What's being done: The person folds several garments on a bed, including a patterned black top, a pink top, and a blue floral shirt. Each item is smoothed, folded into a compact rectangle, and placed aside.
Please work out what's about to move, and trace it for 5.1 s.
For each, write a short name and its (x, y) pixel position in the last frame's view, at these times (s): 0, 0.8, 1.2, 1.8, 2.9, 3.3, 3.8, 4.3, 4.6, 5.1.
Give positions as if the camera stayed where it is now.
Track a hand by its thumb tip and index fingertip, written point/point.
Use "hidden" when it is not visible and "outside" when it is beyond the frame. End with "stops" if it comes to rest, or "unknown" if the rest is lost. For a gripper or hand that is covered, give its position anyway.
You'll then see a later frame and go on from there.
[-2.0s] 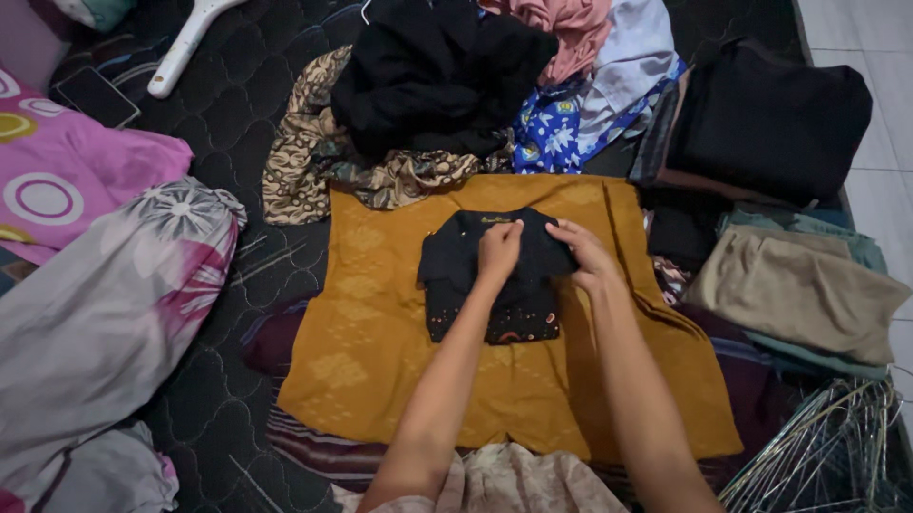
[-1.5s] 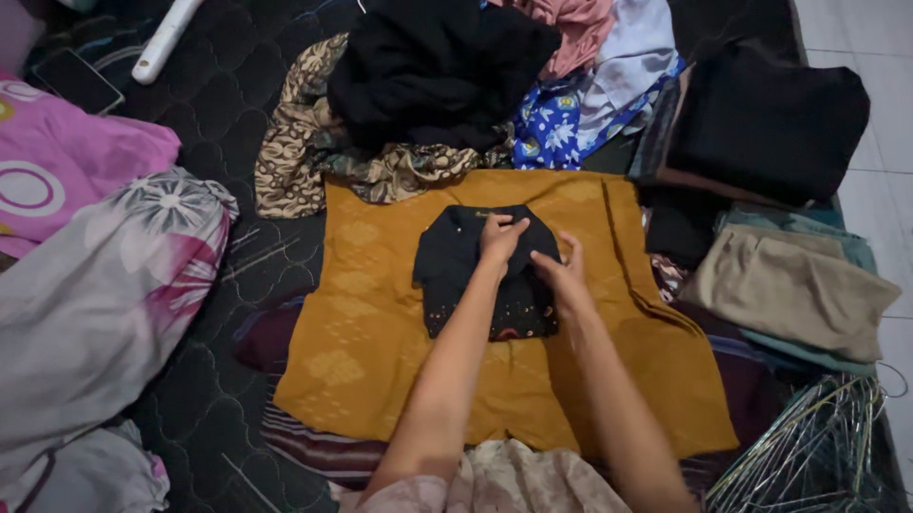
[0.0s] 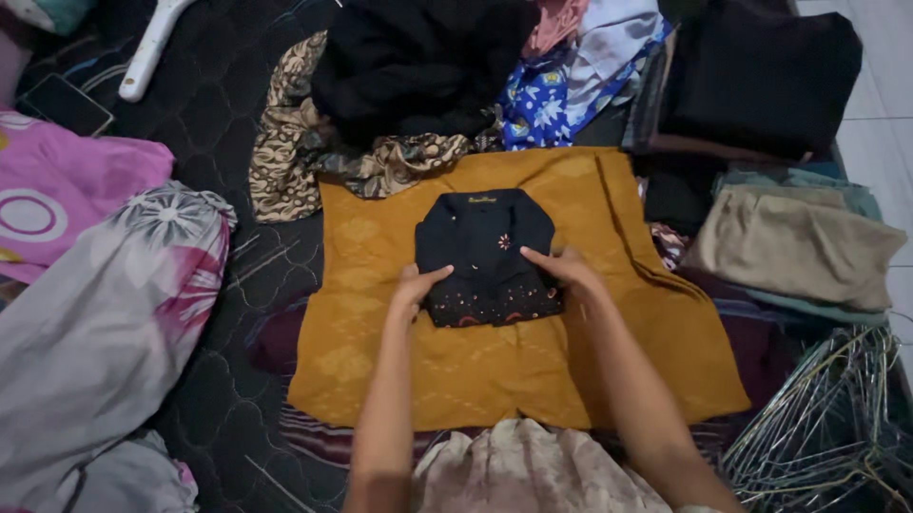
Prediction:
black patterned top: (486, 258) outside (794, 65) (784, 68) stops
pink T-shirt: (556, 24) (556, 24) (556, 24) (556, 24) outside (549, 204) (487, 267) (503, 239) (537, 271) (550, 263)
left hand: (449, 272)/(443, 266) (736, 42)/(709, 6) (701, 102)/(672, 76) (699, 106)/(662, 97) (491, 237)/(453, 181) (440, 207)/(483, 205) (370, 226)/(381, 204) (267, 297)/(303, 258) (396, 354)/(394, 354) (501, 375)/(504, 375)
right hand: (525, 253)/(545, 269) (880, 74)/outside (801, 121)/(833, 102) (860, 103)/(910, 101) outside (590, 234)/(563, 186) (588, 285)/(594, 277) (676, 260)/(659, 242) (624, 326)/(609, 311) (504, 348)/(506, 331)

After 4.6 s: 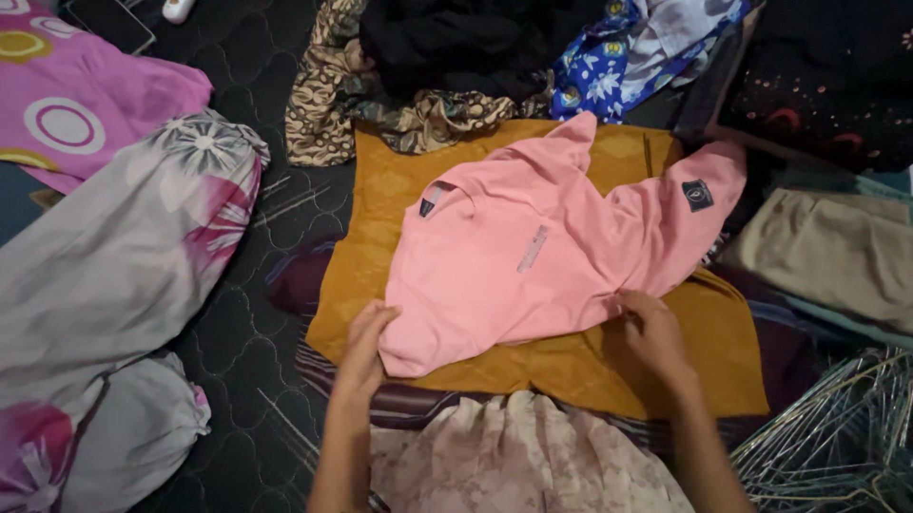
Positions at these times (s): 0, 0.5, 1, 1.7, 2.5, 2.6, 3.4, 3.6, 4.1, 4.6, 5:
pink T-shirt: (549, 249) (564, 243) (627, 278) (615, 202) (592, 217) (595, 215) (544, 209) (515, 243) (522, 232) (542, 235) (541, 274)
left hand: (397, 313)/(395, 312) (498, 346)/(502, 347) (528, 194)/(548, 180) (353, 132)/(354, 136) (396, 122)/(387, 112) (409, 139)/(398, 122) (315, 261)/(313, 272) (311, 292)/(307, 295) (304, 268)/(305, 275) (154, 229)/(149, 228) (140, 238)/(148, 245)
right hand: (629, 315)/(616, 298) (505, 320)/(510, 304) (701, 368)/(689, 356) outside (902, 132)/(909, 121) outside (519, 52)/(529, 48) (490, 233)/(498, 226) (613, 340)/(617, 332) (900, 297)/outside outside

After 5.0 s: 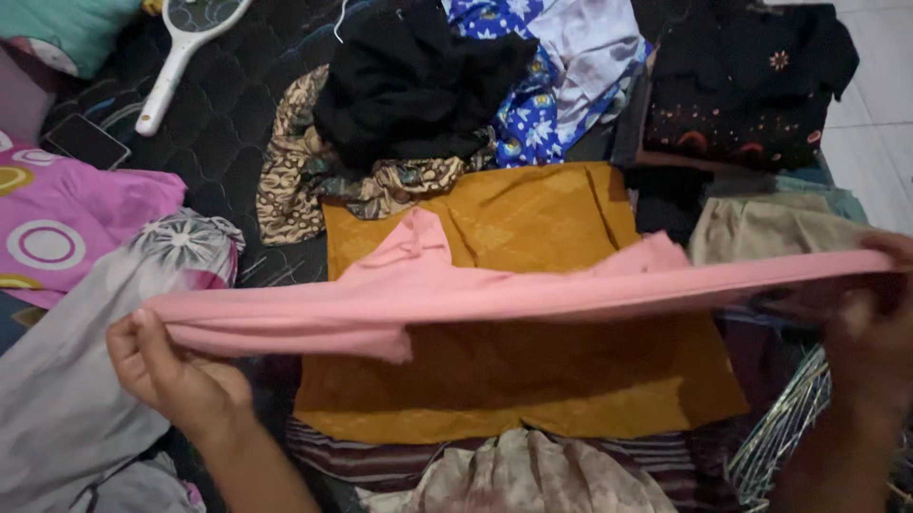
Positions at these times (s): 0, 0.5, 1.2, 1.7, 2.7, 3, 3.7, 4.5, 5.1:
pink T-shirt: (499, 292) (502, 145) (500, 322) (503, 331) (497, 319) (497, 310) (496, 308) (504, 320) (502, 311)
left hand: (145, 321)/(152, 327) (8, 68)/outside (284, 449)/(264, 426) (287, 465)/(279, 442) (406, 276)/(379, 247) (366, 200)/(357, 196) (383, 204)/(379, 209) (405, 230)/(384, 204) (333, 404)/(299, 378)
right hand: (854, 280)/(853, 249) (856, 285)/(851, 260) (746, 411)/(741, 393) (759, 422)/(756, 412) (620, 197)/(637, 186) (436, 197)/(437, 183) (418, 216)/(427, 220) (463, 241)/(457, 207) (708, 363)/(740, 337)

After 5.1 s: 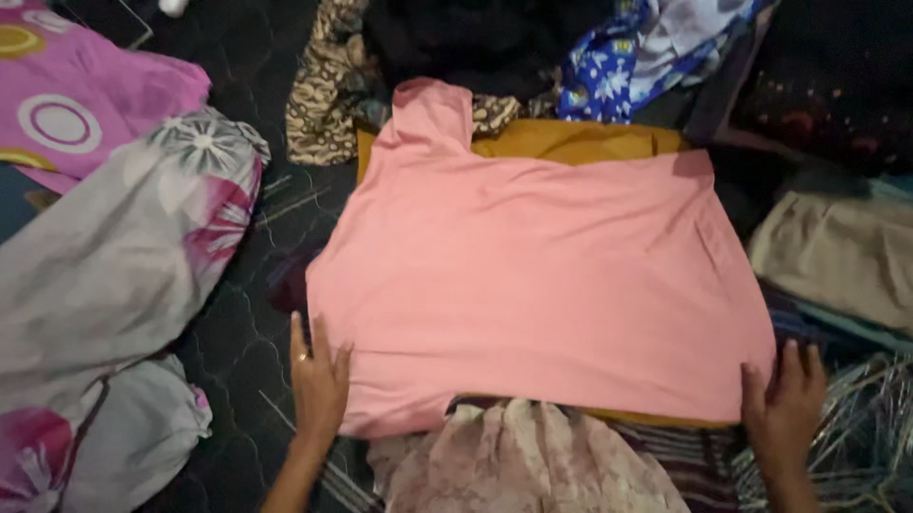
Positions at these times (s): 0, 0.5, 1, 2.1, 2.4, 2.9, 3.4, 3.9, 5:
pink T-shirt: (535, 278) (532, 285) (522, 274) (548, 282) (540, 304) (534, 302) (536, 257) (533, 259) (537, 285)
left hand: (348, 346)/(316, 316) (314, 385)/(325, 382) (270, 317)/(284, 311) (269, 361)/(255, 338) (302, 408)/(299, 369) (293, 411)/(307, 390) (355, 225)/(346, 245) (327, 285)/(326, 280) (303, 325)/(305, 324)
right hand: (747, 368)/(790, 348) (765, 410)/(769, 423) (796, 387)/(793, 387) (856, 389)/(842, 373) (794, 465)/(791, 430) (801, 438)/(803, 416) (730, 285)/(738, 264) (734, 343)/(753, 295) (783, 359)/(799, 317)

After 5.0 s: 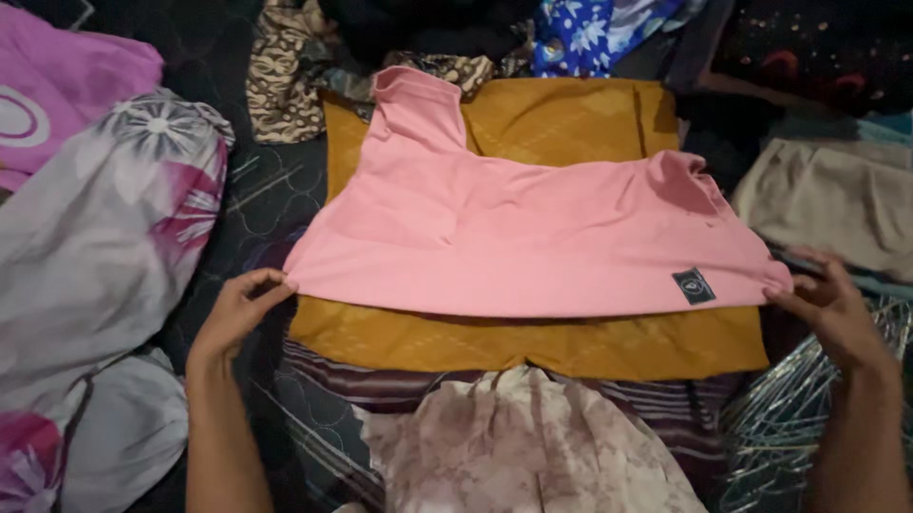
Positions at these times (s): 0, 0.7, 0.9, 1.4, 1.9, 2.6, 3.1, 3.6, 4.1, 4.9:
pink T-shirt: (528, 235) (529, 262) (529, 263) (528, 234) (557, 11) (523, 210) (528, 215) (509, 206) (519, 190) (519, 160)
left hand: (293, 285)/(295, 284) (289, 324)/(281, 321) (291, 323)/(284, 323) (266, 246)/(266, 249) outside (291, 244)/(268, 228) (314, 265)/(295, 243) (381, 100)/(390, 86) (349, 63)/(352, 60) (392, 216)/(369, 199)
right hand: (774, 297)/(790, 255) (769, 341)/(789, 294) (772, 344)/(788, 307) (815, 275)/(816, 280) (815, 143)/(812, 144) (773, 267)/(778, 251) (756, 285)/(776, 244) (640, 113)/(633, 102) (680, 115)/(671, 111) (662, 211)/(663, 201)

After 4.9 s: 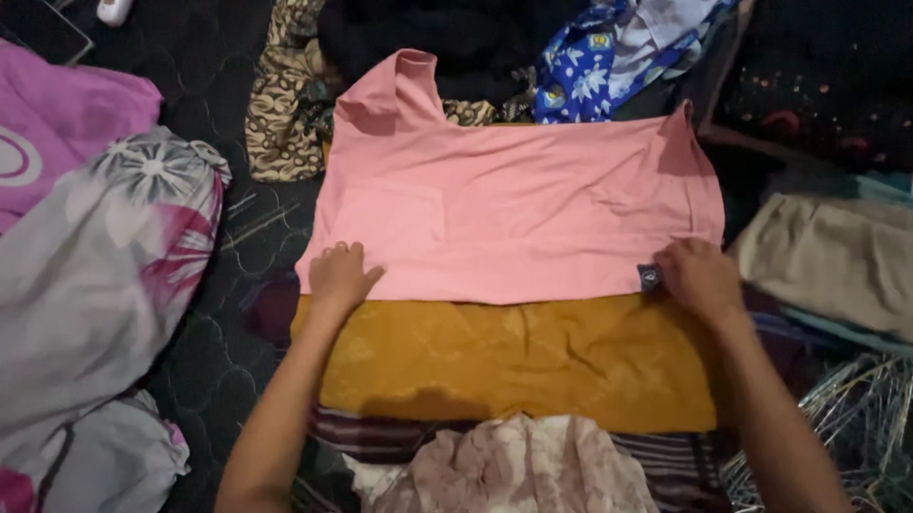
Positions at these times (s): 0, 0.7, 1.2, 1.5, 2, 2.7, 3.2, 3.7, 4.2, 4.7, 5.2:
pink T-shirt: (516, 211) (506, 209) (514, 216) (518, 215) (518, 206) (517, 204) (518, 201) (517, 206) (518, 204) (525, 213) (530, 243)
left hand: (385, 267)/(362, 250) (508, 353)/(509, 303) (427, 288)/(407, 250) (429, 288)/(404, 251) (386, 277)/(331, 264) (361, 186)/(363, 172) (356, 194)/(355, 186) (375, 261)/(344, 265) (375, 196)/(356, 177) (379, 89)/(371, 78) (330, 258)/(337, 245)
right hand: (664, 263)/(664, 253) (693, 231)/(692, 226) (620, 288)/(639, 246) (626, 287)/(643, 243) (633, 281)/(650, 240) (522, 197)/(515, 192) (426, 202)/(431, 191) (438, 274)/(431, 262) (585, 157)/(573, 159) (673, 137)/(675, 122) (715, 248)/(715, 232)

